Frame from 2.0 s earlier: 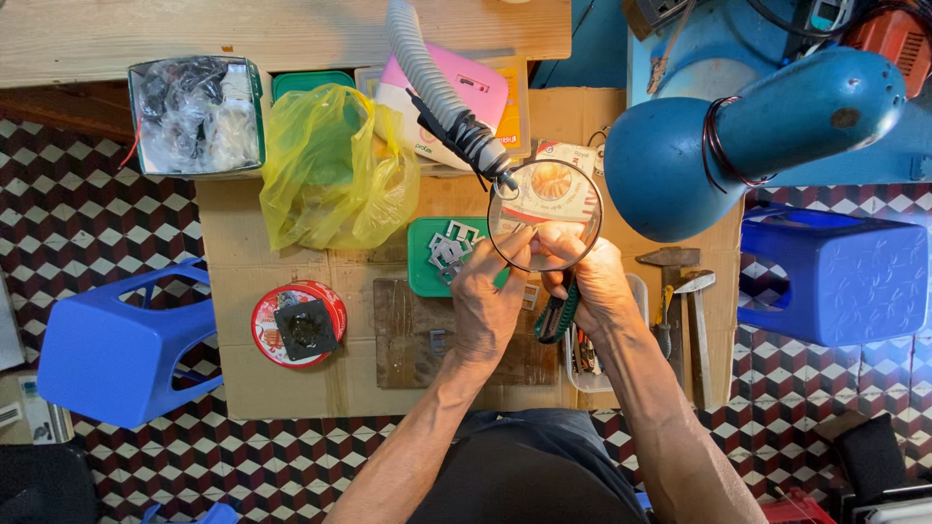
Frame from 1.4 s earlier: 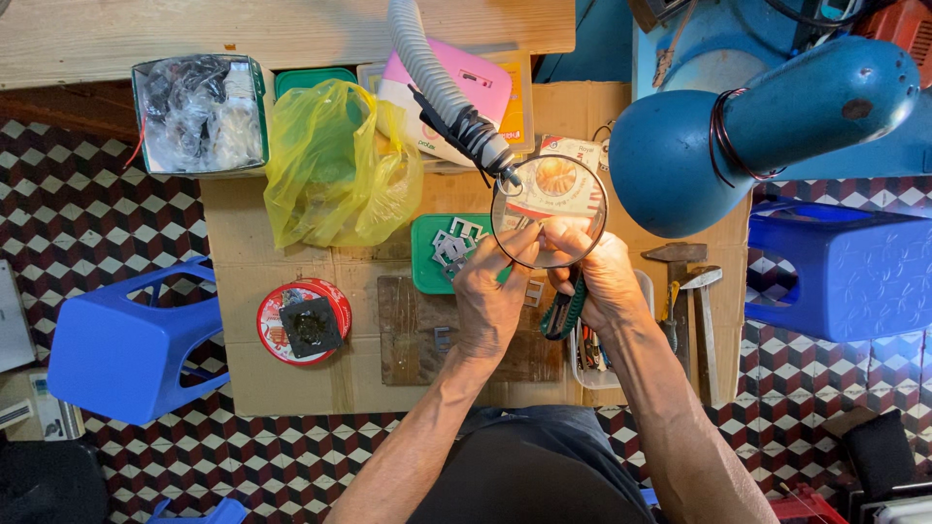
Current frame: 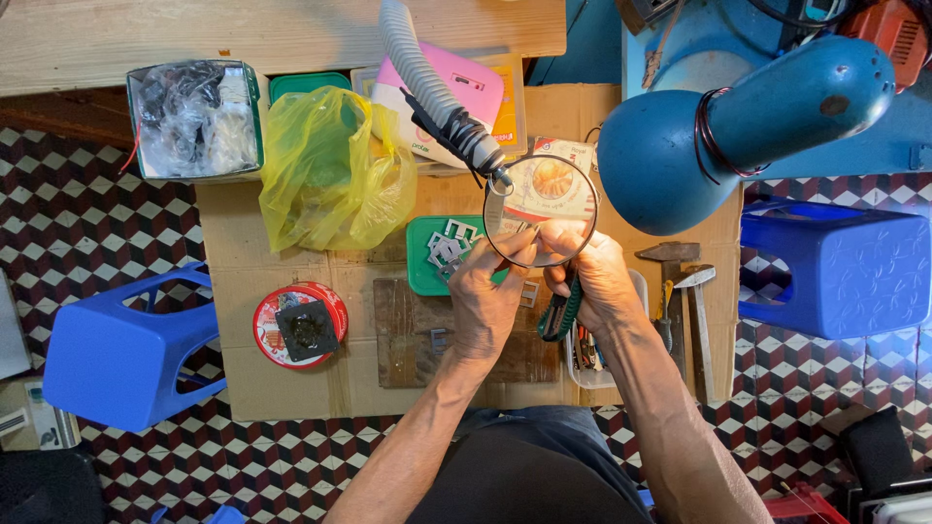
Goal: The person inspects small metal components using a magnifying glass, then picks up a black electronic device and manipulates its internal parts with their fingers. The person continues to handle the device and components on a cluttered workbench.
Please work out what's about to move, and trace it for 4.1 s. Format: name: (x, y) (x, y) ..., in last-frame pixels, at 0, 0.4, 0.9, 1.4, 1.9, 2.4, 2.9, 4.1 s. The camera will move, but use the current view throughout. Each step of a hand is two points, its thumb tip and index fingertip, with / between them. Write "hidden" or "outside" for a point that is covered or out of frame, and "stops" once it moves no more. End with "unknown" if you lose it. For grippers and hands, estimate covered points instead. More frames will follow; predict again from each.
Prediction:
green-handled utility knife: (562, 303) (588, 318) (607, 320) (614, 351) (546, 356) (543, 433) (495, 345) (520, 371)
E-shaped metal plate: (532, 233) (519, 234) (535, 262) (539, 287) (530, 343) (525, 336) hidden (487, 339)
dark E-shaped metal piece: (438, 341) (438, 341) (438, 341) (438, 341) (438, 341) (473, 336) (439, 369) (439, 369)
left hand: (530, 252)/(527, 233) (504, 241)/(507, 232) (518, 261)/(525, 255) (538, 287)/(535, 271) (456, 346)/(450, 330) (474, 338)/(468, 312) (441, 335)/(438, 323) (464, 347)/(467, 332)
right hand: (556, 226)/(548, 236) (583, 242)/(569, 234) (555, 280)/(551, 273) (550, 319)/(547, 306) (532, 344)/(537, 332) (526, 394)/(535, 375) (492, 347)/(507, 319) (491, 348)/(491, 335)

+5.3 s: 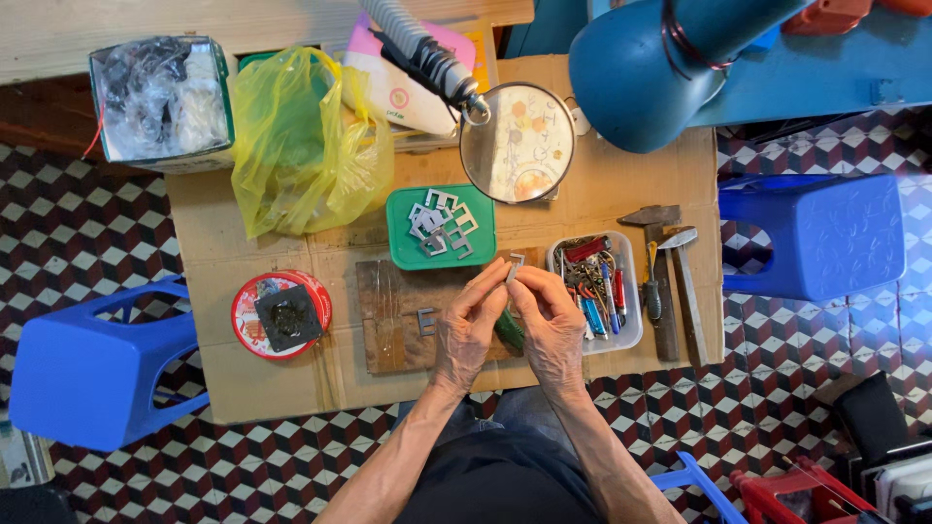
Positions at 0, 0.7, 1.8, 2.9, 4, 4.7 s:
green-handled utility knife: (508, 329) (508, 329) (549, 270) (541, 232) (559, 225) (562, 233)
E-shaped metal plate: (514, 268) (480, 247) (487, 205) (493, 172) (505, 158) (505, 166)
left hand: (501, 292)/(505, 268) (469, 247)/(474, 241) (471, 199)/(484, 196) (478, 149)/(484, 143) (513, 163)/(519, 141) (490, 153)/(495, 134)
right hand: (515, 288)/(513, 273) (524, 263)/(512, 255) (540, 221)/(523, 198) (527, 186)/(508, 161) (547, 170)/(517, 151) (547, 176)/(514, 177)

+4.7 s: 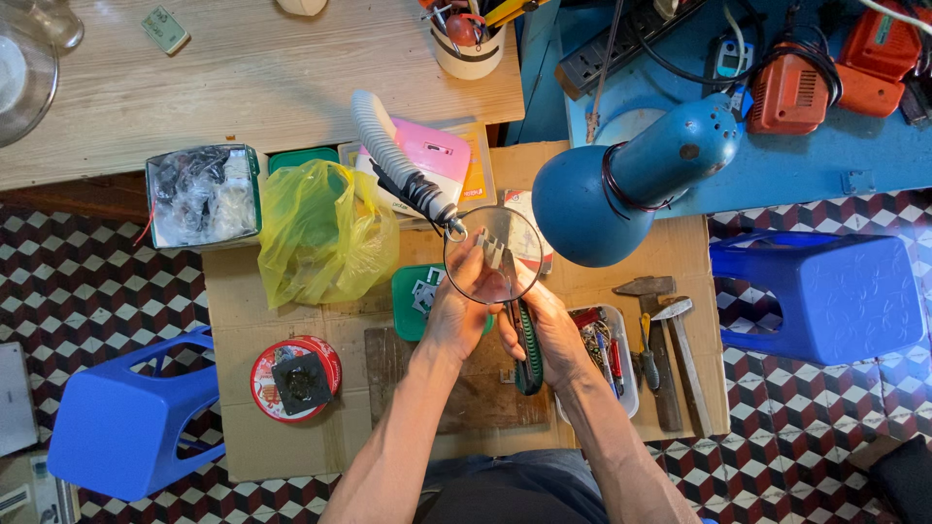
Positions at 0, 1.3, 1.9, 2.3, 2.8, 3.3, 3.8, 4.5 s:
E-shaped metal plate: (494, 253) (491, 257) (482, 259) (488, 250) (502, 240) (508, 233) stops
left hand: (473, 251)/(482, 230) (480, 264)/(493, 253) (479, 272)/(487, 271) (482, 262)/(497, 271) (497, 260)/(512, 251) (502, 256)/(517, 256) (506, 261)/(515, 251) (500, 267)/(505, 251)
right hand: (522, 274)/(495, 271) (520, 279)/(495, 293) (509, 279)/(490, 259) (515, 285)/(494, 259) (532, 280)/(503, 266) (535, 281)/(509, 251) (533, 283)/(510, 253) (532, 285)/(508, 260)

